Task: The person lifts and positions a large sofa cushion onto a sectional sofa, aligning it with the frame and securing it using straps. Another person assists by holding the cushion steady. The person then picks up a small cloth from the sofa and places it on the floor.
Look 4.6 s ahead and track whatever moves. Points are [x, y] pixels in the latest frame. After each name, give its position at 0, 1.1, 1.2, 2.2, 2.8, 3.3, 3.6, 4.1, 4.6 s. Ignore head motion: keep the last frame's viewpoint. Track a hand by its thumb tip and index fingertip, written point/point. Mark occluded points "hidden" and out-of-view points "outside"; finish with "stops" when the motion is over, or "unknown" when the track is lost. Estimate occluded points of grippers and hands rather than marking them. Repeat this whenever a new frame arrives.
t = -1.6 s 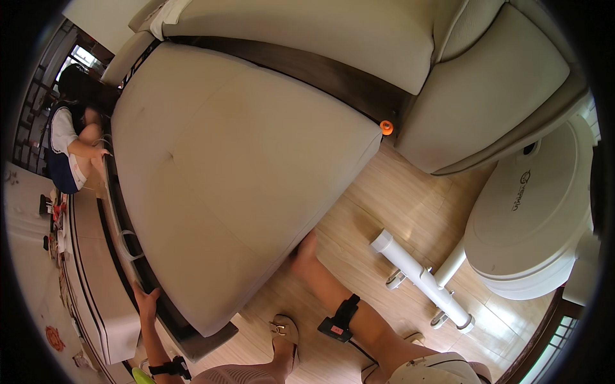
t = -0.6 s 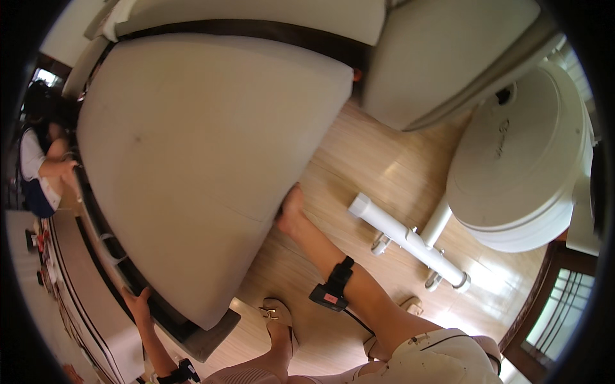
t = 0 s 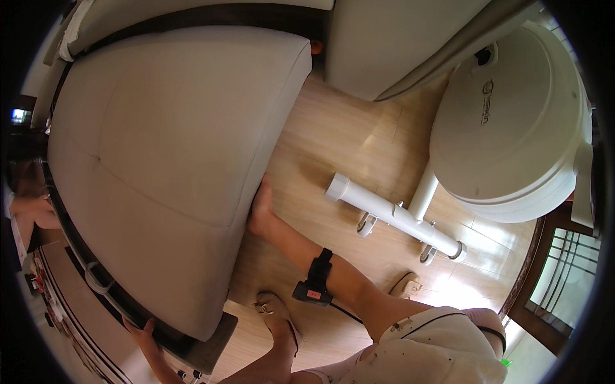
large grey pull-out sofa cushion: [120, 154] [120, 153] [120, 153] [120, 150] [121, 165] [127, 162] [118, 161] [119, 167] [120, 150]
left hand: [150, 320]/[125, 309] [148, 322]/[129, 312] [148, 322]/[129, 311] [144, 317]/[130, 307] [160, 314]/[160, 309] [152, 312]/[145, 303] [238, 298]/[246, 284] [214, 263]/[219, 244] [224, 247]/[229, 226]
right hand: [263, 171]/[237, 173] [262, 169]/[235, 172] [262, 169]/[235, 172] [260, 167]/[234, 170] [257, 184]/[231, 185] [257, 184]/[232, 183] [252, 170]/[228, 173] [252, 177]/[230, 183] [260, 148]/[235, 154]

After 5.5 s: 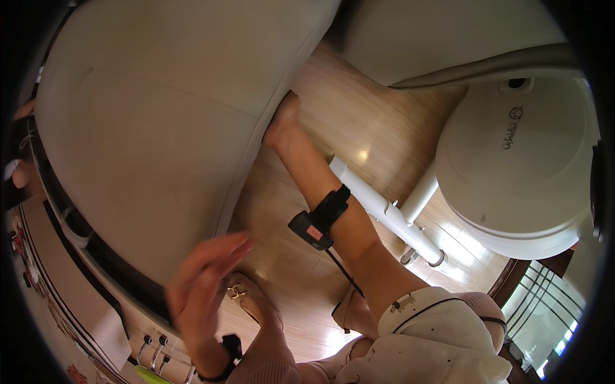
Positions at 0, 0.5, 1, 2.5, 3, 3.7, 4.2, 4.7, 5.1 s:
large grey pull-out sofa cushion: [120, 91] [132, 80] [126, 86] [159, 65] [121, 69] stops
left hand: [203, 276]/[229, 244] [125, 286]/[135, 270] [121, 284]/[122, 268] [137, 255]/[112, 253] outside/[115, 381] unknown
right hand: [280, 83]/[253, 80] [283, 101]/[255, 97] [267, 120]/[239, 115] [206, 158]/[191, 122] outside/[509, 353] unknown

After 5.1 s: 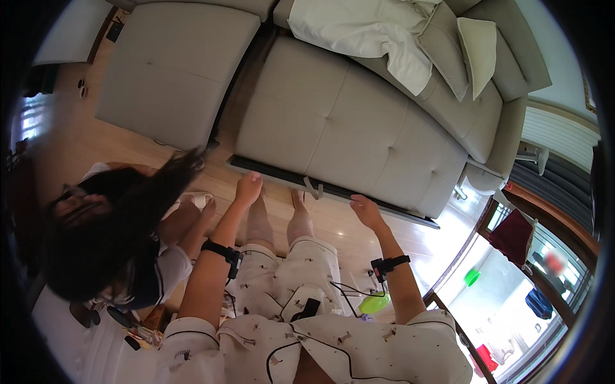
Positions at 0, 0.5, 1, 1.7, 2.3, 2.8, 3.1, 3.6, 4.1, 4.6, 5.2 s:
large grey pull-out sofa cushion: [351, 130] [351, 130] [352, 133] [361, 137] [359, 122] [346, 114] [343, 107] [338, 111] [336, 113] [341, 126] [359, 134]
left hand: [259, 178]/[259, 176] [234, 152]/[232, 158] [238, 131]/[240, 134] [242, 131]/[246, 134] [240, 117]/[243, 119] [239, 103]/[241, 106] [245, 115]/[238, 116] [245, 139]/[228, 130] [246, 144]/[230, 136] [252, 149]/[244, 137] [312, 185]/[317, 173]
right hand: [352, 203]/[354, 197] [276, 182]/[277, 176] [243, 146]/[241, 142] [247, 131]/[250, 124] [239, 118]/[241, 113] [248, 102]/[254, 86] [250, 102]/[255, 84] [259, 165]/[260, 151] [263, 171]/[262, 157] [260, 166]/[257, 153] [371, 200]/[373, 195]

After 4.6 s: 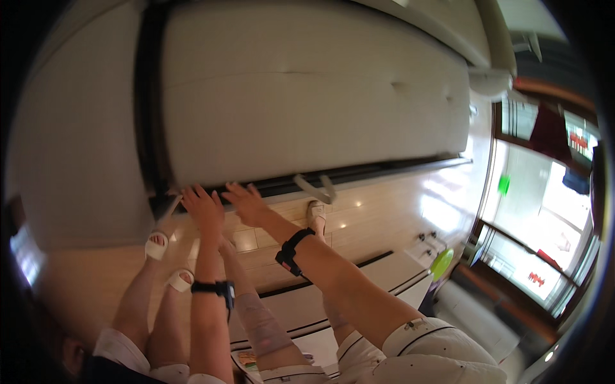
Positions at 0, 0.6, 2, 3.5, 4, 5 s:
large grey pull-out sofa cushion: [322, 91] [351, 91] [417, 100] [508, 153] [454, 124] [427, 105]
left hand: [217, 192]/[197, 183] [323, 191]/[322, 171] [418, 178]/[418, 158] [487, 225]/[487, 237] [450, 228]/[446, 223] [457, 224]/[453, 221]
right hand: [240, 209]/[226, 194] [399, 167]/[398, 160] [436, 159]/[439, 154] [487, 203]/[479, 210] [436, 203]/[431, 208] [474, 212]/[467, 215]

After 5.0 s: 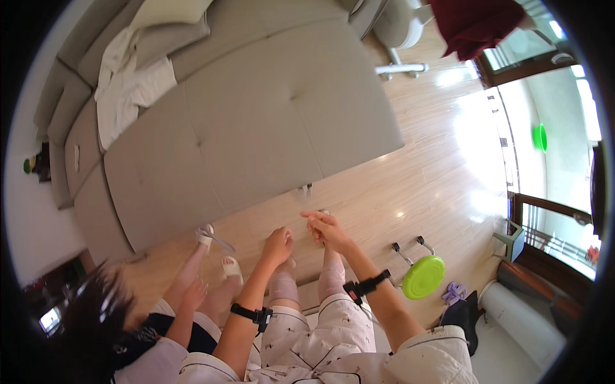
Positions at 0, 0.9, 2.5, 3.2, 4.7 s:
left hand: [292, 237]/[289, 234] [229, 242]/[236, 235] [405, 287]/[401, 277] [163, 306]/[166, 297] [104, 262]/[106, 262]
right hand: [313, 219]/[309, 224] [396, 323]/[390, 316] [261, 353]/[257, 351] [312, 348]/[318, 342] [123, 234]/[125, 228]

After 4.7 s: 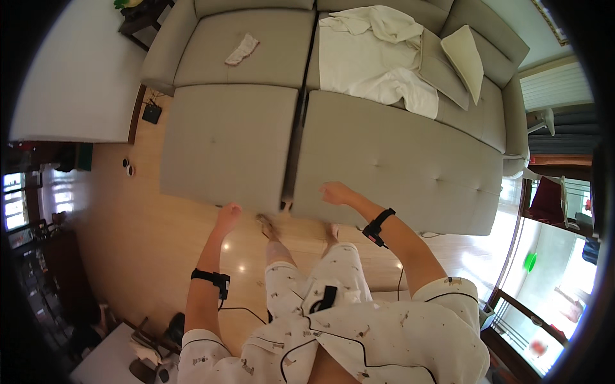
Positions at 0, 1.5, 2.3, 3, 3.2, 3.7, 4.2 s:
small white and pink cloth: [242, 49] [248, 101] [323, 224] [388, 262] [395, 258] [454, 186] [454, 186]
left hand: [241, 210]/[241, 210] [250, 117]/[248, 112] [333, 232]/[331, 232] [419, 296]/[415, 290] [437, 282]/[436, 279] [485, 197]/[485, 187] [482, 271]/[479, 267]
right hand: [324, 199]/[322, 192] [269, 143]/[279, 130] [338, 245]/[324, 244] [424, 301]/[423, 295] [439, 293]/[438, 290] [478, 264]/[475, 259] [464, 297]/[462, 294]

